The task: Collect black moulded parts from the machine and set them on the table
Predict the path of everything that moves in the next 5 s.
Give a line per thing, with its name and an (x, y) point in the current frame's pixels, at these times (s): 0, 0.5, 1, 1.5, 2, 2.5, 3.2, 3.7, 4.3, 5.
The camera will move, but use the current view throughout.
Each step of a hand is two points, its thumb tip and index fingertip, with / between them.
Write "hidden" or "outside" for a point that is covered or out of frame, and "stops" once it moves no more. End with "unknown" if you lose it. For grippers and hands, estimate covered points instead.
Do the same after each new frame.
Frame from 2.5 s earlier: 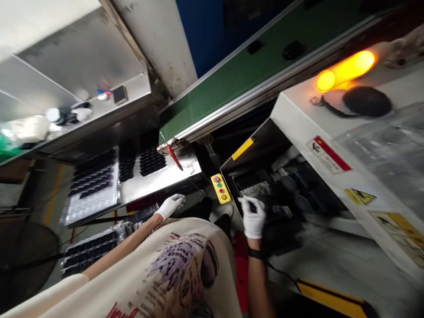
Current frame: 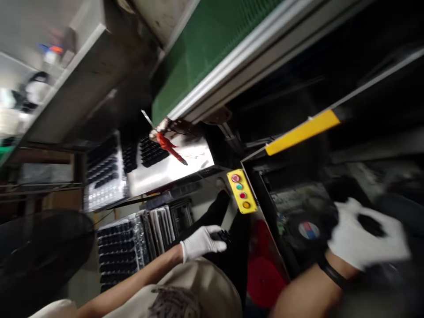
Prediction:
black moulded part: hidden (378, 223) (367, 219) (365, 217) (366, 216) (360, 218) (155, 183) (112, 180) (103, 178) (103, 178)
black moulded part: (221, 236) (231, 236) (231, 234) (229, 231) (226, 227) (225, 229) (194, 207) (140, 195) (145, 181) (140, 176)
left hand: (230, 252)/(229, 243) (237, 245)/(235, 239) (238, 244)/(236, 236) (235, 242)/(234, 235) (233, 235)/(232, 228) (229, 230)/(231, 231) (199, 210)/(197, 206) (143, 195)/(141, 191) (135, 186)/(137, 182) (136, 180)/(138, 179)

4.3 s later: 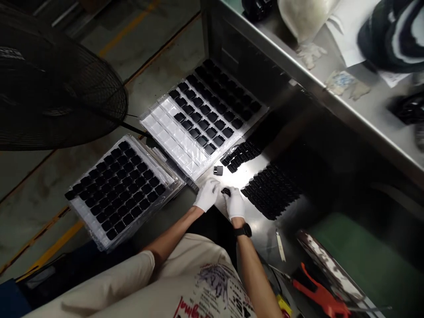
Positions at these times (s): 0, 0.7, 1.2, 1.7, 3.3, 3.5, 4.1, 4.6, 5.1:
black moulded part: (226, 192) (230, 184) (228, 174) hidden hidden hidden hidden hidden hidden
black moulded part: hidden hidden hidden (249, 193) (257, 289) outside outside outside outside
black moulded part: hidden hidden hidden (255, 200) outside outside outside hidden hidden
left hand: (217, 186)/(221, 183) (223, 182)/(224, 180) (217, 170)/(222, 168) (239, 191)/(246, 192) (262, 297)/(258, 284) outside/(263, 308) outside/(263, 313) outside outside
right hand: (225, 193)/(225, 188) (232, 189)/(232, 180) (229, 178)/(230, 178) (251, 202)/(254, 195) outside outside outside outside outside

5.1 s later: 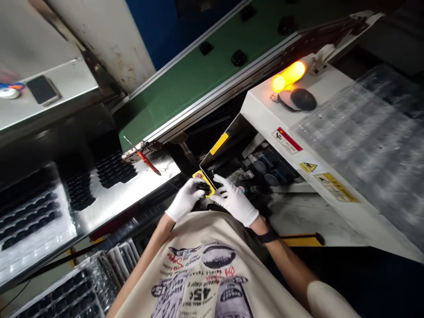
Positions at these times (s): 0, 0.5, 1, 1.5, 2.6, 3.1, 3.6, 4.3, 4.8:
black moulded part: (202, 186) (219, 189) hidden hidden hidden hidden hidden hidden hidden
left hand: (204, 192)/(204, 184) (214, 193)/(220, 183) (183, 191)/(176, 180) (187, 190)/(182, 181) (173, 188)/(169, 181) (166, 194)/(161, 190) (166, 192)/(161, 186) (165, 196)/(161, 192) (161, 193)/(157, 188)
right hand: (215, 195)/(215, 177) (216, 193)/(218, 185) (250, 175)/(254, 172) (249, 175)/(252, 171) (242, 165)/(244, 173) (243, 167)/(246, 170) (241, 167)/(245, 171) (248, 172)/(251, 166) (241, 172)/(244, 174)

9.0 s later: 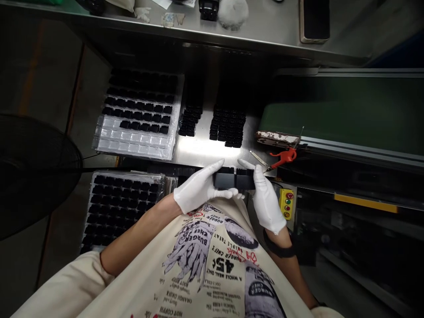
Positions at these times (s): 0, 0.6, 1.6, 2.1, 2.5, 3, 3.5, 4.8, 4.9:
black moulded part: (225, 179) (222, 169) (223, 181) (222, 182) (219, 182) (221, 177) (216, 169) (228, 170) (229, 171)
black moulded part: (245, 179) (245, 173) (262, 188) (263, 191) (261, 190) (260, 184) (249, 177) (256, 178) (256, 178)
left hand: (228, 159)/(239, 174) (238, 173)/(241, 179) (216, 152)/(242, 178) (211, 149)/(238, 178) (205, 149)/(235, 174) (201, 144)/(238, 171) (210, 140)/(232, 165) (225, 148)/(242, 174) (225, 149)/(244, 174)
right hand: (259, 165)/(238, 160) (235, 173)/(237, 160) (267, 163)/(253, 179) (275, 164)/(245, 171) (273, 160)/(242, 170) (268, 154)/(245, 165) (262, 148)/(241, 160) (282, 157)/(245, 166) (284, 158)/(244, 167)

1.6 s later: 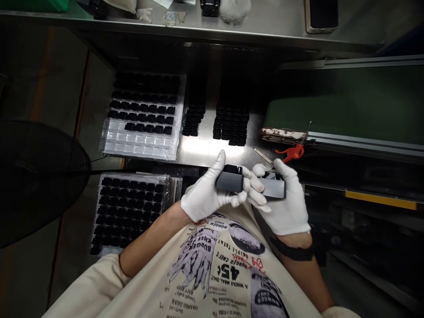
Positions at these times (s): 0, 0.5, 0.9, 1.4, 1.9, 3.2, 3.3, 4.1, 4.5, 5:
black moulded part: (230, 179) (229, 180) (226, 180) (228, 175) (222, 167) (236, 168) (236, 168) (236, 170) (228, 171) (232, 176)
black moulded part: (272, 185) (273, 188) (271, 187) (269, 181) (257, 174) (265, 174) (265, 175) (266, 179) (268, 181) (271, 185)
left hand: (222, 149)/(249, 175) (217, 146)/(246, 175) (211, 146)/(242, 171) (207, 142)/(246, 168) (216, 138)/(239, 162) (232, 145)/(250, 171) (232, 146)/(252, 171) (234, 154)/(252, 160) (231, 159)/(244, 153) (225, 152)/(251, 161)
right hand: (276, 159)/(262, 176) (285, 160)/(253, 168) (282, 156)/(250, 167) (277, 149)/(253, 162) (271, 144)/(248, 157) (293, 152)/(253, 163) (295, 153)/(252, 164) (288, 178)/(253, 174) (270, 176)/(261, 173) (277, 163)/(264, 174)

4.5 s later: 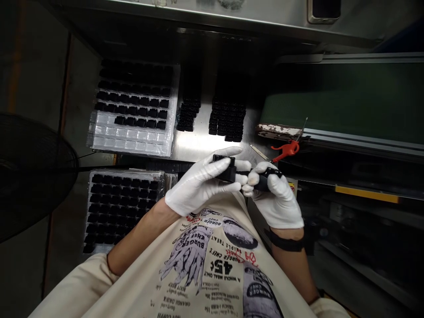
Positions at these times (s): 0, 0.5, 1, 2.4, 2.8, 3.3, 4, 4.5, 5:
black moulded part: (225, 169) (229, 174) (232, 177) (226, 172) (220, 169) (224, 167) (207, 149) (204, 155) (200, 163)
black moulded part: (266, 180) (268, 183) (270, 184) (261, 178) (253, 176) (248, 170) (231, 152) stops
red air blow gun: (288, 150) (288, 150) (288, 150) (288, 150) (288, 150) (288, 150) (288, 150) (295, 149) (240, 202)
left hand: (228, 157)/(241, 151) (222, 149)/(249, 158) (227, 151)/(253, 161) (225, 148)/(243, 163) (218, 139)/(239, 163) (220, 139)/(236, 160) (212, 153)/(208, 147) unknown
right hand: (268, 175)/(259, 172) (275, 161)/(261, 171) (280, 156)/(261, 170) (277, 151)/(251, 165) (273, 152)/(247, 160) (266, 153)/(244, 157) (241, 152)/(247, 146) (280, 142)/(280, 149) (237, 200)/(237, 200)

